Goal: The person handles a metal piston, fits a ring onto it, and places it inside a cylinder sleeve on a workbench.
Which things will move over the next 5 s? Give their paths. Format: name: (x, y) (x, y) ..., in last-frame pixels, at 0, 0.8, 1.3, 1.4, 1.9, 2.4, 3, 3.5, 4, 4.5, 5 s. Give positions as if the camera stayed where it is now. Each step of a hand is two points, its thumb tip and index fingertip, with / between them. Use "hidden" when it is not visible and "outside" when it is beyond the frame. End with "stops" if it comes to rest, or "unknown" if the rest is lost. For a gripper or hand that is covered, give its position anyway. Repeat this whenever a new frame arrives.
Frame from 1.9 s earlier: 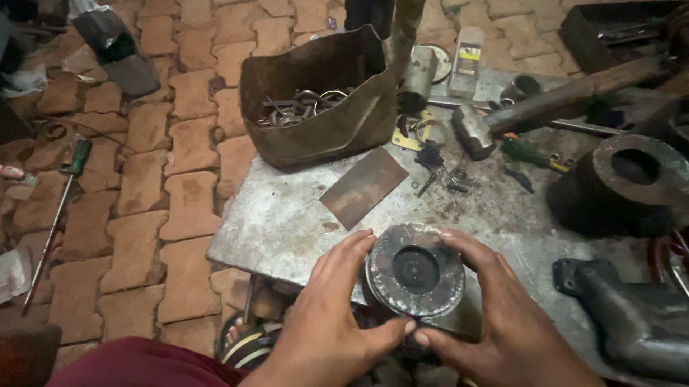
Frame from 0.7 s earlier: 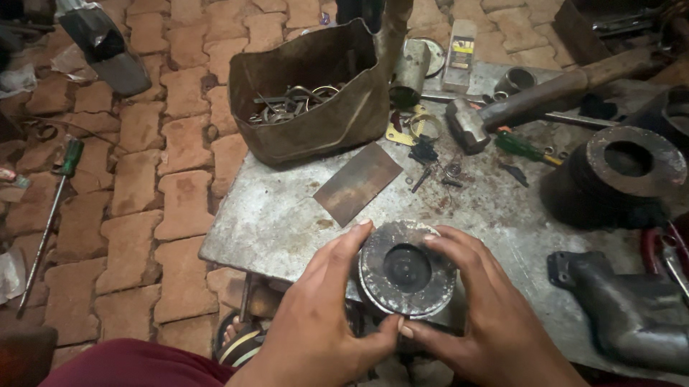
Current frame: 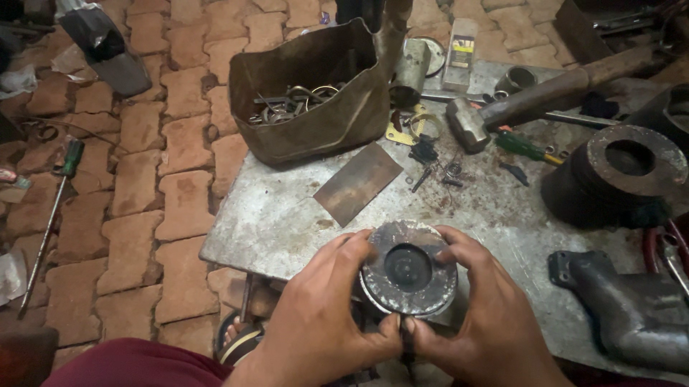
left hand: (401, 321)/(369, 244) (400, 309)/(380, 249) (395, 320)/(363, 259) (395, 321)/(363, 258) (384, 327)/(357, 246) (388, 327)/(364, 227) (388, 323)/(368, 227) (397, 327)/(381, 224) (393, 328)/(374, 208) (392, 323)/(378, 222) (385, 317)/(380, 245)
right hand: (413, 324)/(444, 253) (418, 314)/(451, 254) (408, 321)/(445, 253) (406, 321)/(444, 255) (404, 323)/(443, 249) (405, 329)/(436, 259) (403, 328)/(447, 246) (407, 322)/(444, 250) (403, 338)/(434, 252) (392, 337)/(428, 238) (387, 319)/(394, 230)

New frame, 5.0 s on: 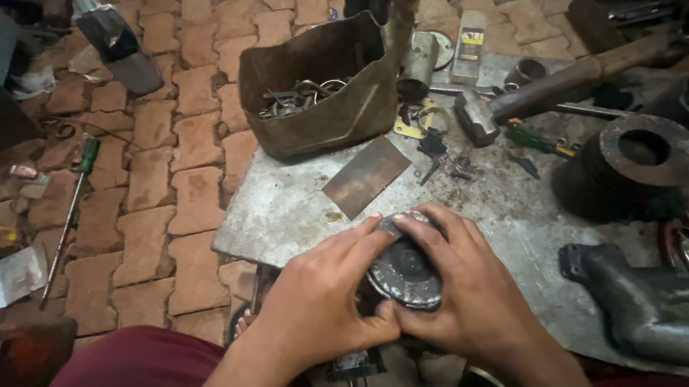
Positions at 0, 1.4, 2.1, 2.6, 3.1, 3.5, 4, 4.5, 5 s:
worn metal piston: (408, 262) (406, 263) (408, 265) (413, 261) (421, 262) (431, 262) stops
thin metal piston ring: (408, 266) (407, 267) (408, 267) (413, 263) (420, 264) (429, 263) stops
left hand: (391, 306)/(386, 235) (369, 243)/(364, 263) (378, 237)/(366, 260) (381, 230)/(370, 258) (387, 236)/(376, 265) (391, 245)/(380, 279) stops
right hand: (393, 309)/(400, 220) (396, 313)/(398, 222) (392, 325)/(415, 225) (412, 312)/(446, 235) (419, 311)/(459, 257) (442, 315)/(480, 274) (452, 304)/(480, 285) (446, 307)/(486, 285) (450, 308)/(488, 279)

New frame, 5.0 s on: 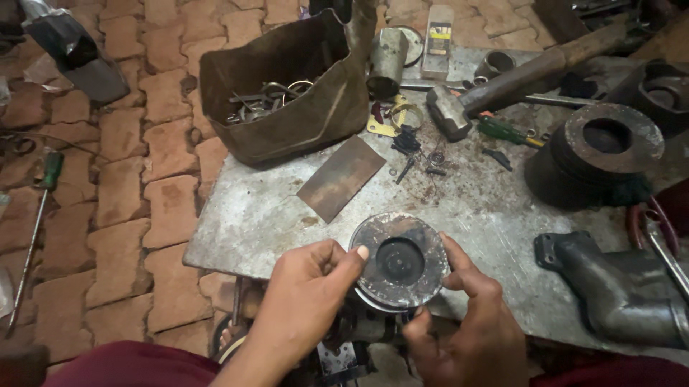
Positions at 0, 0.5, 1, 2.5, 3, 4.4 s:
thin metal piston ring: (397, 266) (398, 265) (396, 263) (398, 258) (404, 259) (459, 259)
left hand: (362, 250)/(350, 286) (368, 230)/(352, 247) (370, 228)/(355, 243) (381, 222)/(366, 227) (376, 226)/(365, 222) (375, 246)/(376, 213)
right hand: (422, 311)/(457, 280) (425, 314)/(461, 278) (427, 314)/(455, 268) (426, 300)/(453, 257) (436, 300)/(471, 258) (481, 303)/(479, 284)

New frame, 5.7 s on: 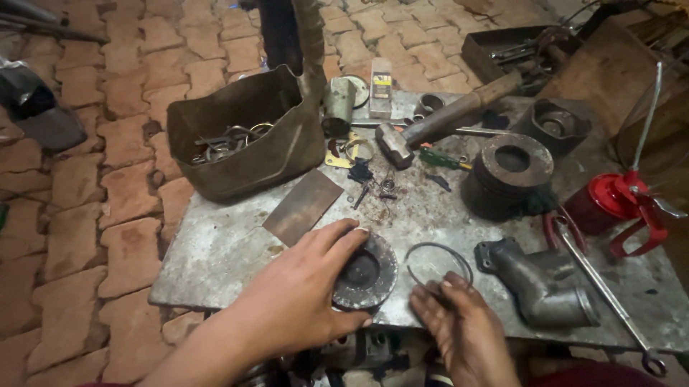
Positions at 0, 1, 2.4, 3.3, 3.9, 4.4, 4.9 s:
worn metal piston: (361, 271) (346, 253) (348, 247) (350, 250) (351, 249) (353, 248) (345, 252)
thin metal piston ring: (439, 270) (447, 250) stops
left hand: (362, 324)/(357, 232) (340, 258)/(336, 200) (349, 254)/(314, 194) (350, 258)/(326, 203) (343, 248)/(329, 207) (346, 250)/(327, 203) (330, 273)/(312, 214)
right hand: (449, 285)/(445, 277) (341, 294)/(385, 220) (366, 257)/(387, 217) (363, 257)/(386, 221) (359, 260)/(385, 226) (355, 261)/(388, 226) (344, 282)/(379, 232)

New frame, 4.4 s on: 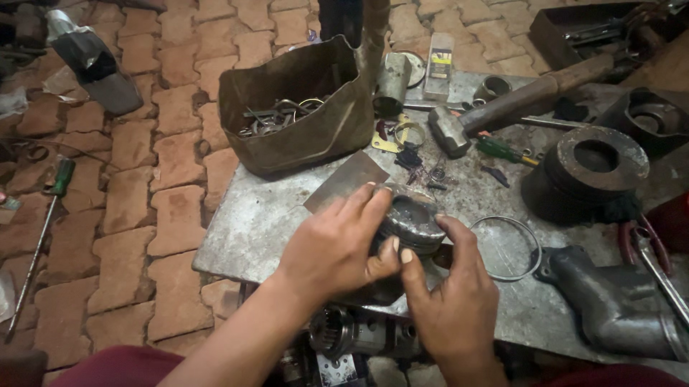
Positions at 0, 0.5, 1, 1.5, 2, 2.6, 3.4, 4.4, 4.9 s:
worn metal piston: (405, 239) (396, 242) (394, 243) (386, 256) (385, 261) (383, 265) (384, 264) (385, 265) (390, 264)
thin metal piston ring: hidden hidden (392, 239) (384, 256) (383, 260) (381, 264) (381, 264) (382, 265) (386, 266)
left hand: (397, 240)/(380, 188) (379, 263)/(364, 198) (378, 270)/(356, 197) (341, 258)/(345, 273) (342, 259)/(348, 273) (341, 262)/(346, 277) (345, 263)/(345, 278) (342, 276)/(343, 288) (343, 275)/(340, 281)
right hand: (405, 252)/(444, 219) (392, 273)/(434, 224) (370, 280)/(428, 222) (362, 293)/(418, 235) (359, 297)/(416, 242) (360, 301)/(413, 246) (353, 308)/(402, 243) (363, 310)/(400, 231) (374, 313)/(439, 230)

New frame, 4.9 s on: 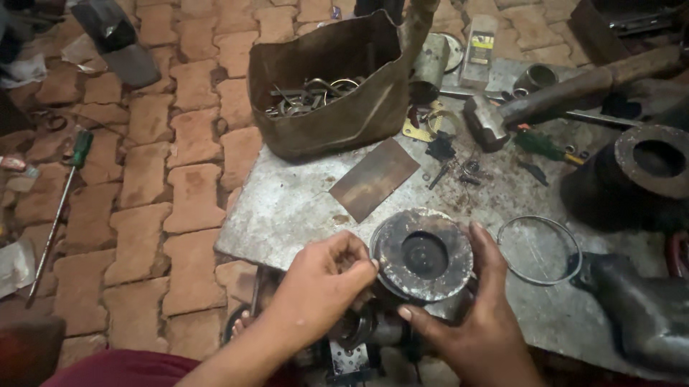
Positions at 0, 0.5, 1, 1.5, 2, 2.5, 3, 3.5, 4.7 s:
left hand: (373, 266)/(368, 272) (383, 293)/(369, 229) (400, 307)/(368, 226) (405, 309)/(372, 216) (403, 311)/(371, 217) (363, 264)/(368, 280) (375, 264)/(371, 281) (369, 260)/(370, 279) (378, 250)/(369, 278)
right hand: (403, 307)/(477, 225) (409, 308)/(465, 226) (412, 310)/(464, 225) (409, 311)/(469, 225) (407, 309)/(462, 223) (392, 312)/(456, 224) (385, 301)/(428, 227) (382, 301)/(422, 230) (387, 305)/(429, 229)

